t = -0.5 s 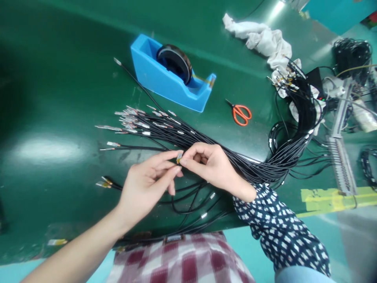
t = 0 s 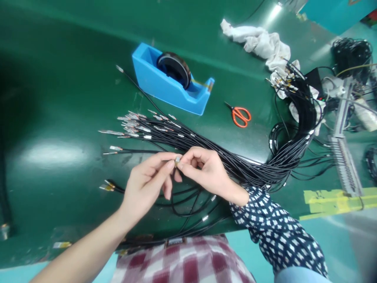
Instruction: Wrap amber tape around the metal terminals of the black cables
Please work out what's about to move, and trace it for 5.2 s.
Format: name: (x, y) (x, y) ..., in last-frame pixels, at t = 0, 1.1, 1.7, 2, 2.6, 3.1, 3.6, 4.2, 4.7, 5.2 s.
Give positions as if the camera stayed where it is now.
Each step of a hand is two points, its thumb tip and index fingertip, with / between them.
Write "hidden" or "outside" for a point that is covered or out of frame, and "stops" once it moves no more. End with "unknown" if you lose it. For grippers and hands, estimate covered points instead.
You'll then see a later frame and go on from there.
black cable with amber-taped terminal: (175, 211) (179, 211) (178, 212) (181, 213) (180, 209) (180, 209) (182, 208) (170, 213) (169, 223) hidden
black cable with bare metal terminal: (145, 151) (145, 151) (145, 151) (145, 151) (145, 151) (145, 151) (145, 151) (145, 151) (151, 153) (162, 209)
left hand: (177, 164)/(179, 158) (183, 170)/(185, 172) (181, 166)/(179, 171) (185, 169)/(186, 173) (184, 171)/(179, 173) (184, 173)/(183, 175) (184, 170)/(187, 174) (170, 176)/(168, 180) (153, 219)/(159, 223) (149, 171)/(149, 171)
right hand: (178, 165)/(182, 168) (182, 167)/(184, 165) (181, 163)/(183, 162) (182, 167)/(184, 164) (182, 173)/(184, 169) (181, 172)/(183, 168) (179, 167)/(183, 167) (185, 160)/(186, 158) (181, 158)/(185, 158) (182, 218)/(187, 213)

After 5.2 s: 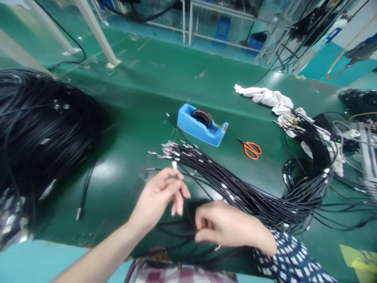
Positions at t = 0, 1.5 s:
black cable with bare metal terminal: (187, 209) (211, 183)
left hand: (182, 180)/(181, 181) (205, 189)/(204, 186)
right hand: (198, 230)/(202, 226) (217, 171)/(214, 172)

